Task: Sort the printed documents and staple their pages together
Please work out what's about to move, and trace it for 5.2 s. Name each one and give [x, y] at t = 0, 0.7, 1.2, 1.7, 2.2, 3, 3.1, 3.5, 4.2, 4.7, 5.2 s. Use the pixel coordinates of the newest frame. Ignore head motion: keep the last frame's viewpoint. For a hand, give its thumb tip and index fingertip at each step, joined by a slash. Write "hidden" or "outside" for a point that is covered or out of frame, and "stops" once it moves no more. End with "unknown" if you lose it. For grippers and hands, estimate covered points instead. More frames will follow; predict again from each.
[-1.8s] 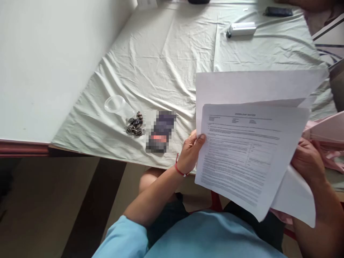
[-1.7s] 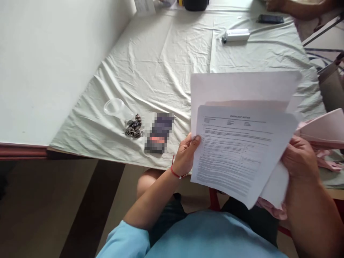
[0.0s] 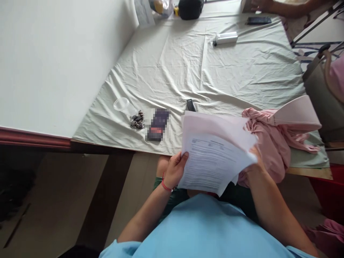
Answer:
stack of printed documents: [214, 153] [210, 167] [210, 172] [221, 174] [224, 170] [221, 174] [221, 172] [225, 159] [218, 160] [217, 162] [214, 161]
left hand: [189, 152]/[192, 153] [186, 156]/[186, 155] [178, 154]/[182, 156] [179, 152]/[183, 155] [184, 158]/[182, 157] [183, 155]/[183, 162] [183, 155]/[183, 162] [188, 157]/[187, 164] stops
right hand: [231, 140]/[235, 135] [227, 157]/[225, 155] [230, 179]/[227, 175] [238, 185]/[236, 181] [244, 176]/[239, 170] [242, 179]/[236, 173] [242, 178]/[237, 171] [244, 169]/[239, 164] [235, 169]/[229, 165] [232, 171]/[228, 167] [236, 166]/[237, 166]

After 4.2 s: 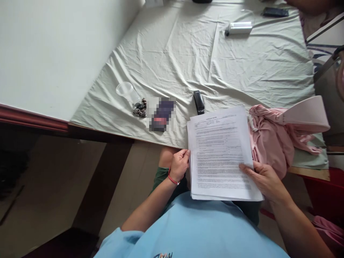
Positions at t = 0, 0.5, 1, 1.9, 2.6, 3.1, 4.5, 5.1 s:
stack of printed documents: [223, 155] [221, 156] [219, 155] [216, 157] [216, 155] [216, 157] stops
right hand: [239, 165]/[233, 160] [237, 166]/[231, 163] [241, 162]/[240, 162] [236, 153]/[242, 162] [234, 152]/[239, 159] [219, 144]/[223, 146] [201, 125]/[200, 130] [200, 125]/[196, 124]

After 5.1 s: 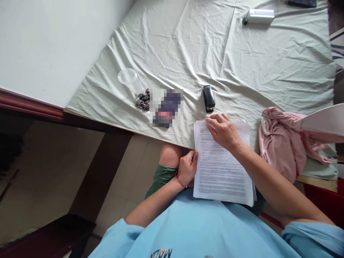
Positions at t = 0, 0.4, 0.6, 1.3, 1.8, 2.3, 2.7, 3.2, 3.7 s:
left hand: [198, 152]/[198, 159] [198, 152]/[198, 160] [198, 153]/[198, 160] [199, 153]/[196, 161] [196, 131]/[197, 134] [197, 126]/[200, 129] stops

